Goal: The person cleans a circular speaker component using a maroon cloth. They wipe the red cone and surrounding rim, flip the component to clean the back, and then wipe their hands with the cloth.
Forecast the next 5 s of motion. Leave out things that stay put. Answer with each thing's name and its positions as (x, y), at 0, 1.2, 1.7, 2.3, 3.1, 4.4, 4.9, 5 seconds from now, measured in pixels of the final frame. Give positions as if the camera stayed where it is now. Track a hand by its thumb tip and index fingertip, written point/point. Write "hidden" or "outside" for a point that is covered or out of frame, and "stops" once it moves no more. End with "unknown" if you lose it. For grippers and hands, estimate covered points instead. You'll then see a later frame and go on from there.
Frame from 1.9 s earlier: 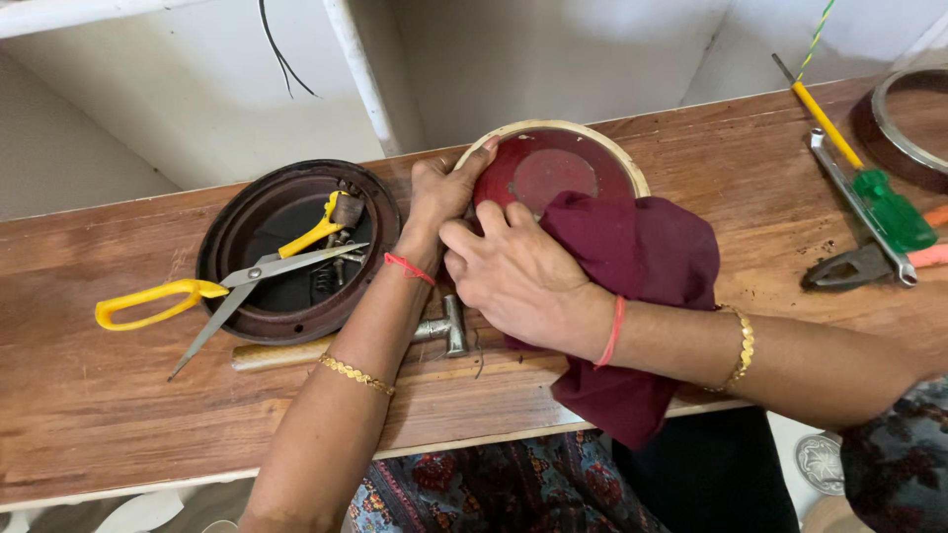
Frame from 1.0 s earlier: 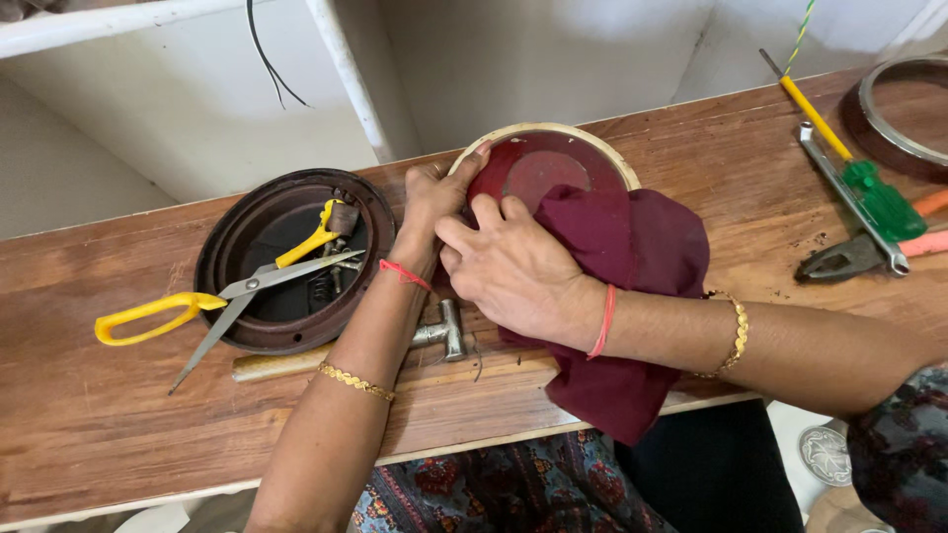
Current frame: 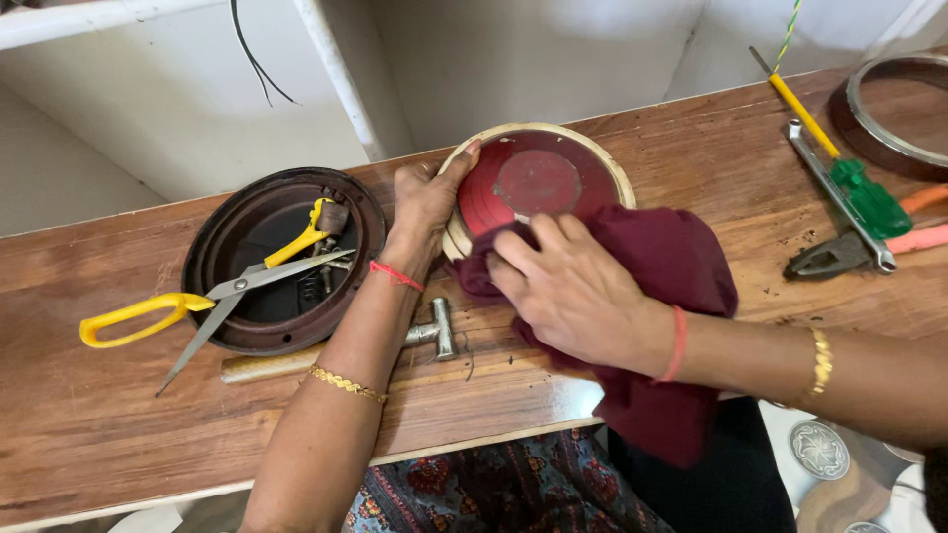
maroon cloth: (644, 303) (744, 292) (716, 240) (640, 212) (630, 186) (616, 200) (656, 204) (682, 211)
left hand: (477, 145)/(475, 155) (475, 143)/(473, 157) (476, 142)/(473, 160) (398, 133)/(423, 166) (373, 124)/(458, 160) (366, 128)/(401, 145) (450, 140)/(456, 179) (453, 146)/(461, 172)
right hand: (523, 293)/(509, 261) (647, 225)/(630, 209) (620, 164)/(615, 150) (520, 133)/(527, 127) (499, 273)/(487, 249) (462, 208)/(448, 199) (553, 114)/(538, 110) (581, 122)/(573, 120)

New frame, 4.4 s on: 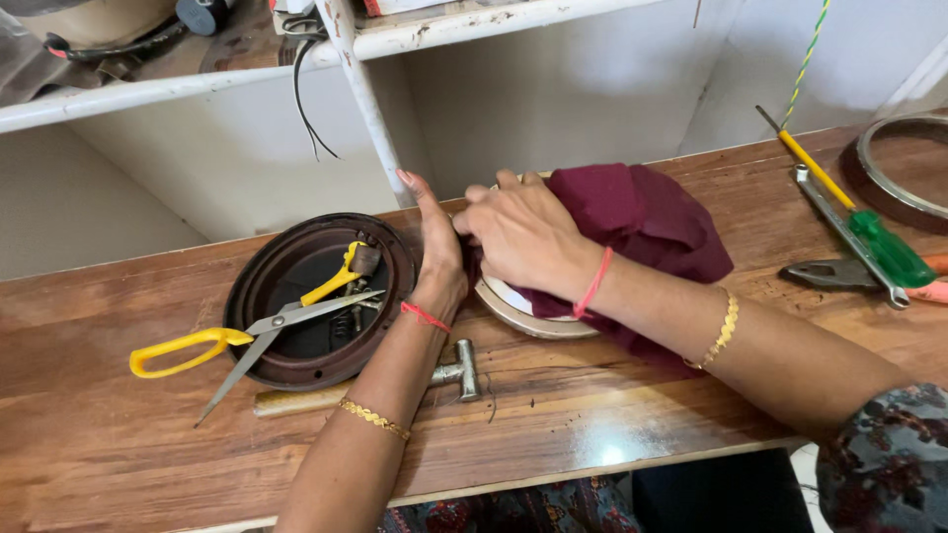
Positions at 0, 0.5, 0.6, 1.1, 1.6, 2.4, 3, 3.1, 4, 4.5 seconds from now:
maroon cloth: (630, 244) (670, 247) (695, 254) (765, 305) (704, 313) (629, 268) (708, 308) (727, 309) (649, 255) (653, 251)
left hand: (400, 177)/(429, 191) (474, 186)/(478, 222) (476, 192)/(484, 215) (480, 188)/(488, 212) (494, 191)/(504, 219) (458, 189)/(498, 199) (447, 184)/(492, 205) (447, 184)/(484, 202) (452, 183)/(498, 198) (452, 184)/(491, 199)
right hand: (485, 249)/(473, 241) (570, 165)/(556, 161) (596, 172)/(588, 170) (641, 264)/(644, 246) (557, 324)/(573, 315) (490, 220)/(497, 204) (576, 332)/(587, 314) (609, 320)/(611, 298) (514, 219)/(499, 219) (517, 212)/(492, 223)

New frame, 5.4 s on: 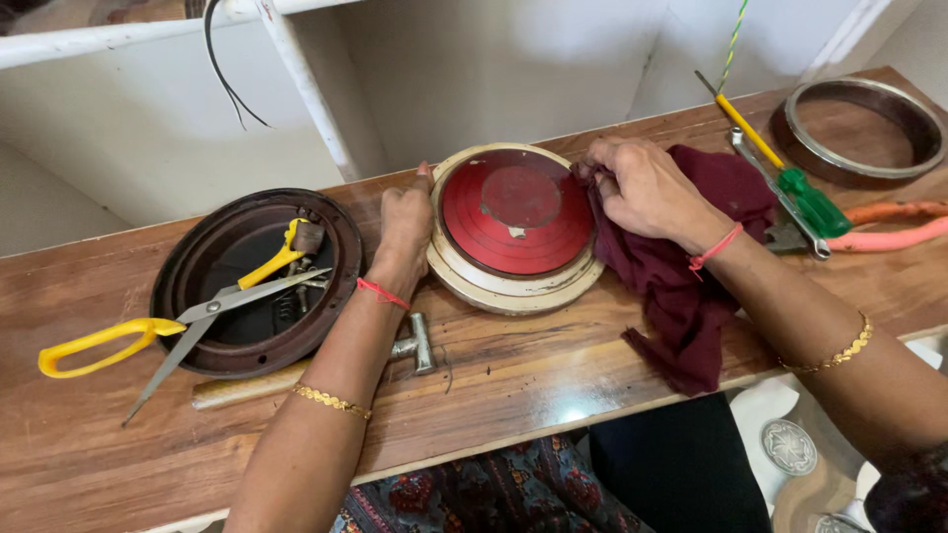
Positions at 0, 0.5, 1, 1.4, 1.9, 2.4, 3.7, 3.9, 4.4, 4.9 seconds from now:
round red and cream metal cover: (515, 227) (512, 223) (512, 222) (509, 221) (506, 228) (505, 223) (500, 213) (499, 214) (506, 215) (501, 202)
maroon cloth: (684, 259) (708, 286) (668, 326) (674, 256) (599, 266) (608, 251) (613, 249) (589, 254) (560, 193) (635, 221)
left hand: (423, 162)/(440, 198) (418, 161)/(431, 191) (417, 157)/(426, 186) (407, 160)/(425, 183) (398, 160)/(432, 183) (347, 151)/(390, 167) (349, 150)/(368, 151) (360, 149)/(374, 150) (382, 145)/(419, 197) (419, 143)/(422, 197)
right hand: (611, 179)/(590, 173) (615, 236)/(606, 216) (551, 303)/(541, 277) (628, 125)/(607, 114) (540, 281)/(505, 181) (457, 257)/(445, 181) (525, 278)/(501, 218) (473, 260)/(470, 193) (444, 149)/(466, 113) (560, 148)/(582, 109)

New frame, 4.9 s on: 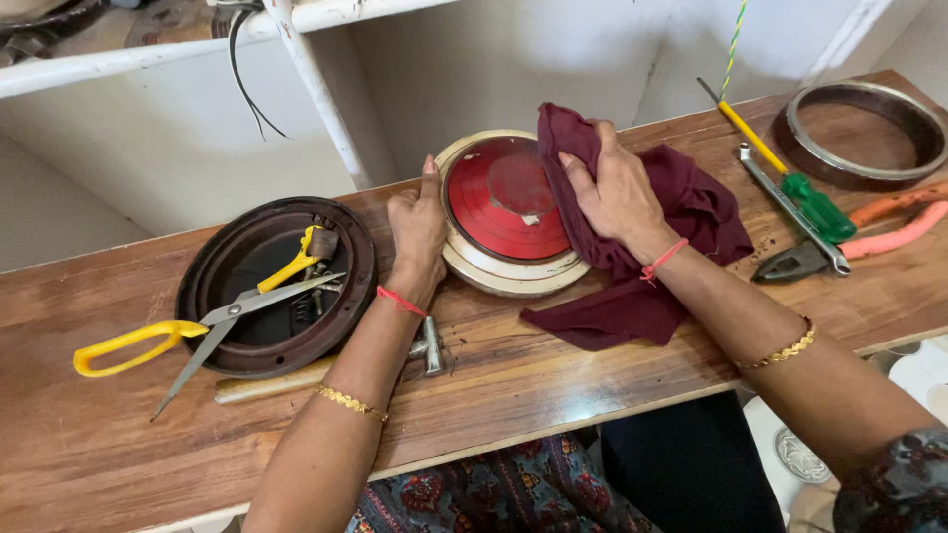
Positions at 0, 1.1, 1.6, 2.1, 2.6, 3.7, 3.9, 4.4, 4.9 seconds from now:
round red and cream metal cover: (512, 212) (531, 220) (522, 212) (529, 223) (500, 207) (527, 203) (536, 195) (551, 206) (539, 196)
maroon cloth: (644, 230) (653, 263) (643, 280) (620, 275) (633, 291) (646, 257) (654, 262) (630, 258) (650, 256)
left hand: (433, 155)/(436, 208) (582, 264)/(562, 246) (551, 262)/(549, 254) (566, 272)/(564, 261) (539, 247)/(529, 256) (563, 238)/(541, 239) (555, 238)/(546, 233) (589, 254)/(545, 256) (559, 253)/(540, 246)
right hand: (570, 160)/(590, 121) (618, 133)/(616, 95) (596, 190)/(596, 151) (604, 123)/(595, 109) (564, 216)/(566, 176) (588, 197)/(594, 148) (568, 223)/(571, 179) (630, 100)/(624, 98) (568, 229)/(571, 188)

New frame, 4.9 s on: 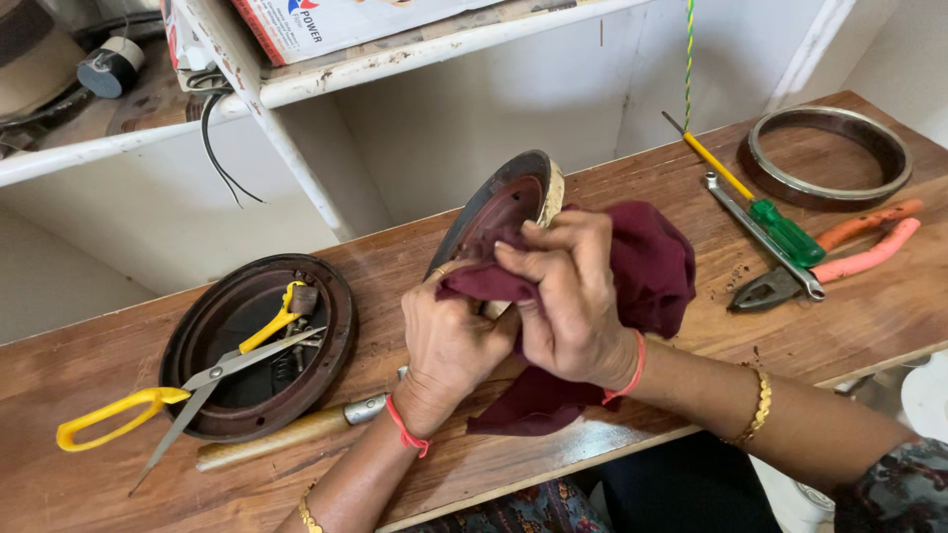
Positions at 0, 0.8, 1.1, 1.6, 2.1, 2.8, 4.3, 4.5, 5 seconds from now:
round red and cream metal cover: (492, 243) (489, 256) (483, 263) (488, 259) (473, 254) (469, 262) (458, 269) (452, 267) (451, 261)
maroon cloth: (592, 303) (584, 296) (623, 261) (642, 259) (617, 272) (578, 293) (583, 293) (579, 290) (582, 306)
left hand: (515, 298)/(495, 292) (507, 323)/(492, 296) (486, 345)/(478, 303) (534, 339)/(529, 272) (523, 298)/(504, 290) (522, 310)/(498, 298) (493, 342)/(488, 308) (512, 317)/(503, 304) (500, 309)/(481, 301)
right hand: (514, 279)/(511, 241) (570, 152)/(566, 151) (614, 127)/(595, 118) (636, 117)/(639, 110) (585, 148)/(596, 126) (539, 161)/(539, 156) (552, 161)/(543, 162) (559, 151)/(551, 150) (522, 225)/(531, 199)

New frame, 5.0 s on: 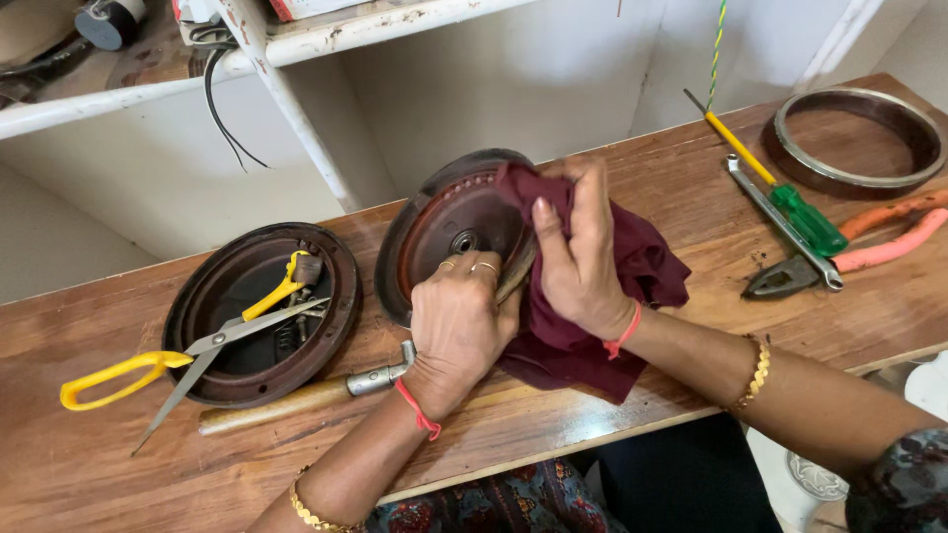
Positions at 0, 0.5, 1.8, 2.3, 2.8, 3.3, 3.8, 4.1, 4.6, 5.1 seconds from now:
round red and cream metal cover: (461, 240) (456, 237) (459, 241) (459, 240) (458, 233) (486, 255) (473, 248) (459, 245) (463, 230) (469, 243)
maroon cloth: (595, 289) (583, 290) (576, 291) (578, 296) (583, 300) (595, 294) (659, 239) (634, 246) (616, 268) (578, 274)
left hand: (509, 290)/(490, 282) (500, 288)/(487, 277) (502, 295)/(485, 277) (502, 295)/(485, 276) (494, 280)/(483, 257) (496, 336)/(483, 311) (512, 331)/(500, 284) (520, 296)/(510, 276) (514, 283)/(501, 266) (527, 289)/(503, 281)
right hand: (536, 204)/(545, 177) (514, 240)/(523, 211) (532, 196)/(552, 173) (540, 216)/(556, 189) (516, 264)/(514, 232) (564, 157)/(561, 153) (633, 114)/(629, 104) (578, 132)/(583, 131) (502, 300)/(509, 267) (543, 149)/(552, 141)

